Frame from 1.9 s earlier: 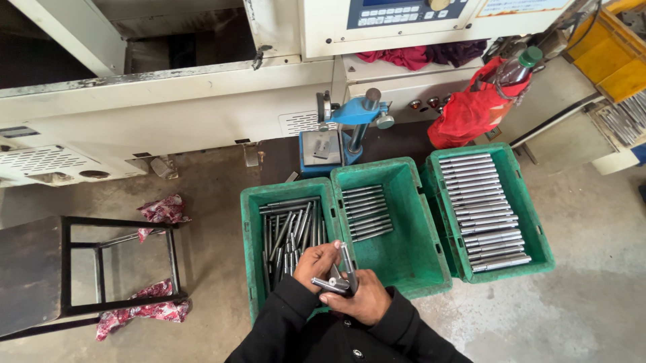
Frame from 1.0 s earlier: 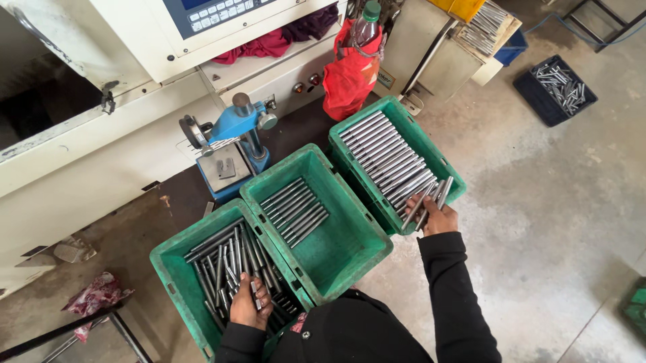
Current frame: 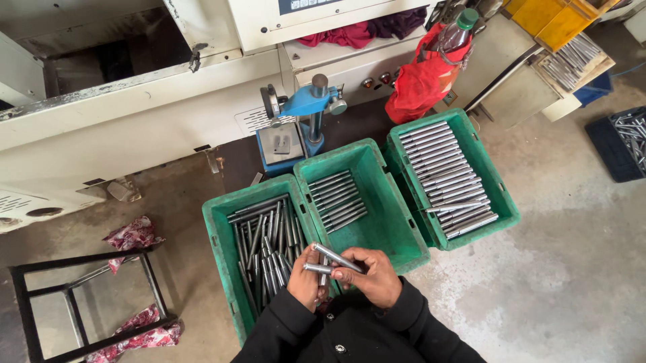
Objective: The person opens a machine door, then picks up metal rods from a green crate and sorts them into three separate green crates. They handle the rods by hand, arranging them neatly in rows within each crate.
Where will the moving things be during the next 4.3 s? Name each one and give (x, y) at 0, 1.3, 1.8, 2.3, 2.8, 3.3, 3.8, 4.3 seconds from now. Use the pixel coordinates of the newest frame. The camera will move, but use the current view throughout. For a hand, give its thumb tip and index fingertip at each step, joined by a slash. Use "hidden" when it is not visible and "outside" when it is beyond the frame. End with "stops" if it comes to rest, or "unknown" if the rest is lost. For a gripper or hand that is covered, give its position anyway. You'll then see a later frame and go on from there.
small metal snap gauge: (323, 274) (315, 270) (327, 276) (341, 279) (305, 280) stops
bunch of steel rods: (333, 262) (387, 227) (329, 274) (338, 288) (462, 230) hidden hidden hidden
left hand: (314, 246)/(328, 256) (310, 244)/(320, 256) (316, 249)/(328, 269) (338, 257)/(339, 272) (301, 251)/(308, 272) stops
right hand: (335, 274)/(336, 271) (400, 249)/(392, 229) (345, 282)/(344, 279) (335, 301)/(342, 294) (460, 228)/(461, 219) (344, 225)/(334, 214) stops

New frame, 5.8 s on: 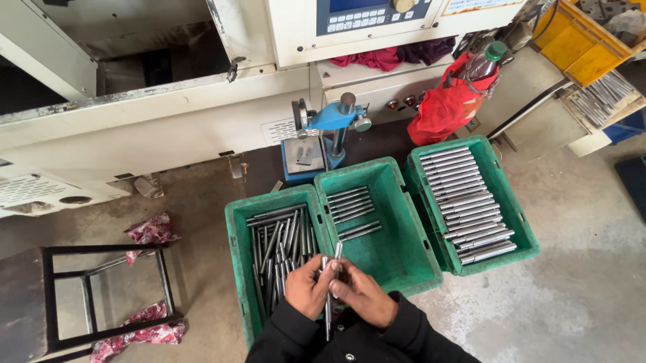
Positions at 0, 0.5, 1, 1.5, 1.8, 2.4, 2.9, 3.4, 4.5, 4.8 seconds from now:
small metal snap gauge: hidden (318, 283) (311, 283) (321, 284) (322, 281) (305, 288) (315, 285) (329, 291) (284, 292) (286, 295)
bunch of steel rods: (331, 282) (332, 277) (334, 268) (325, 277) (346, 287) (477, 259) (431, 257) (331, 289) (438, 273) (487, 271)
left hand: (333, 265)/(334, 267) (311, 255)/(317, 258) (299, 253)/(311, 260) (314, 252)/(324, 271) (318, 246)/(327, 263) (303, 260)/(309, 278) (312, 261)/(321, 274) (324, 264)/(333, 282) (281, 261)/(290, 275) (284, 264)/(292, 278)
right hand: (332, 286)/(326, 259) (335, 277)/(323, 272) (338, 275)/(334, 274) (326, 287)/(329, 284) (324, 288)/(336, 285) (479, 254)/(472, 249) (425, 270)/(425, 258) (345, 298)/(342, 290) (436, 274)/(435, 260) (482, 276)/(493, 264)

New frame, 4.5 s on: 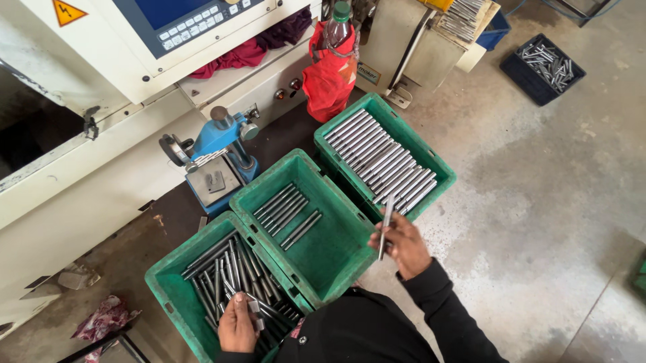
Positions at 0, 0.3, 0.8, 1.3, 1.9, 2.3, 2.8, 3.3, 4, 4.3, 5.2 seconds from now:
small metal snap gauge: (255, 315) (260, 315) (260, 318) (264, 317) (263, 317) (272, 315) (266, 323) (271, 318) (266, 305) (265, 310) (272, 298)
bunch of steel rods: (386, 227) (425, 204) (427, 192) (427, 192) (425, 194) hidden hidden hidden hidden hidden hidden
left hand: (238, 287)/(255, 295) (243, 288)/(259, 297) (246, 289)/(260, 298) (250, 287)/(264, 295) (249, 286)/(262, 295) (260, 284)/(273, 294) (256, 291)/(268, 300) (261, 286)/(274, 299) (249, 273)/(269, 286) (245, 280)/(264, 292) (251, 281)/(268, 288)
right hand: (385, 227)/(380, 215) (424, 210)/(429, 195) (392, 209)/(407, 189) (376, 201)/(400, 175) (437, 186)/(443, 163) (408, 196)/(428, 172) (414, 180)/(433, 164) (420, 168)/(433, 156) (385, 145)/(395, 121) (298, 226)/(297, 218) (284, 217)/(273, 191)

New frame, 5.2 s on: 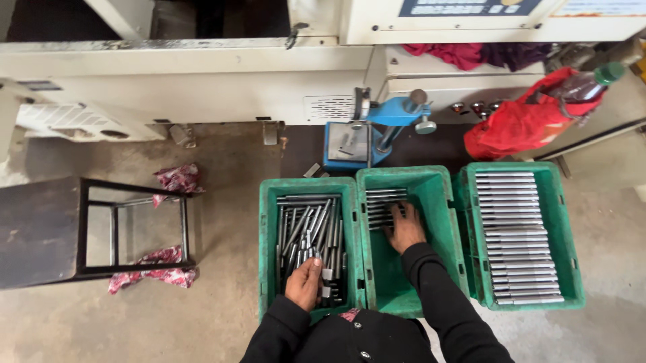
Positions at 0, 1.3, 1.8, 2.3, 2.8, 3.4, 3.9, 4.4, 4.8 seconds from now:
small metal snap gauge: (326, 282) (308, 303) (307, 299) (308, 303) (313, 304) (316, 305) (320, 310) (324, 315) (327, 300)
bunch of steel rods: (382, 217) (379, 224) (376, 233) (373, 234) (373, 236) (398, 235) (323, 304) (344, 285) (355, 289)
left hand: (320, 255)/(328, 271) (305, 277)/(304, 280) (303, 274)/(305, 279) (304, 274)/(304, 282) (308, 274)/(315, 288) (324, 272)/(332, 275) (323, 273)/(336, 269) (325, 268)/(334, 278) (323, 269)/(333, 282)
right hand: (377, 222)/(385, 195) (380, 223)/(380, 205) (375, 242)/(377, 211) (370, 250)/(379, 212) (372, 225)/(377, 217) (384, 209)/(385, 208) (346, 318)/(324, 312) (340, 298)/(336, 286) (351, 302)/(347, 291)

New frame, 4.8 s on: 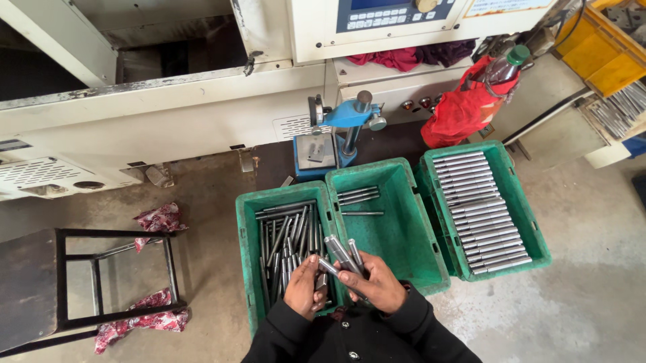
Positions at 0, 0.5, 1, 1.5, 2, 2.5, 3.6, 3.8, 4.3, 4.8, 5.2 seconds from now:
small metal snap gauge: (321, 283) (333, 291) (330, 293) (327, 296) (324, 298) (327, 302) (336, 287) (336, 288) (308, 282) (327, 307) (325, 302)
bunch of steel rods: (343, 262) (346, 276) (340, 285) (339, 300) (338, 290) (338, 293) (338, 299) (337, 300) (341, 303) (347, 282) (346, 287)
left hand: (313, 255)/(324, 265) (328, 265)/(338, 282) (333, 259)/(343, 273) (330, 255)/(330, 273) (320, 261)/(333, 282) (329, 259)/(334, 282) (338, 257)/(334, 280) (339, 258)/(334, 281) (303, 242)/(309, 260) (332, 267)/(348, 264) (330, 277)/(348, 273)
right hand: (341, 274)/(337, 267) (339, 286)/(338, 276) (326, 312)/(338, 293) (328, 315)/(332, 308) (337, 301)/(334, 295) (332, 309)/(333, 292) (323, 316)/(332, 309) (324, 317)/(333, 310) (331, 308)/(344, 305) (343, 301)/(333, 289) (346, 304)/(339, 296)

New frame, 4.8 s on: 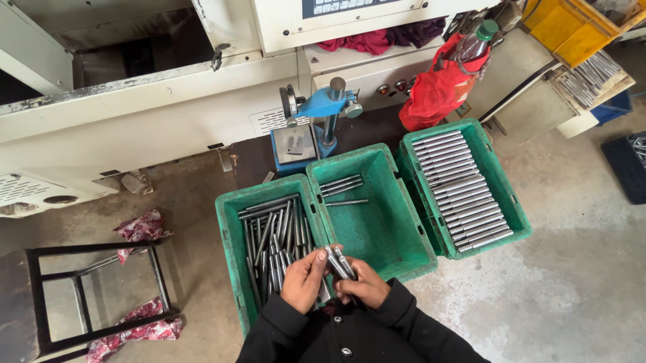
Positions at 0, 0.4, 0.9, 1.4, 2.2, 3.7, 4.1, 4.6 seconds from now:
small metal snap gauge: (323, 291) (321, 287) (318, 283) (311, 274) (294, 265) (316, 267) (318, 268) (291, 270)
bunch of steel rods: (340, 265) (340, 271) (341, 267) (339, 266) (354, 262) (327, 261) (325, 272) (372, 255)
left hand: (324, 252)/(340, 247) (323, 263)/(341, 257) (316, 247)/(322, 247) (305, 246)/(313, 253) (285, 235)/(295, 251) (310, 240)/(321, 256) (318, 240)/(323, 259) (281, 242)/(295, 257)
right hand: (339, 284)/(328, 274) (342, 287)/(334, 280) (332, 268)/(329, 260) (333, 269)/(330, 267) (340, 257)/(337, 260) (326, 265)/(325, 266) (316, 291)/(323, 285) (380, 259)/(355, 268)

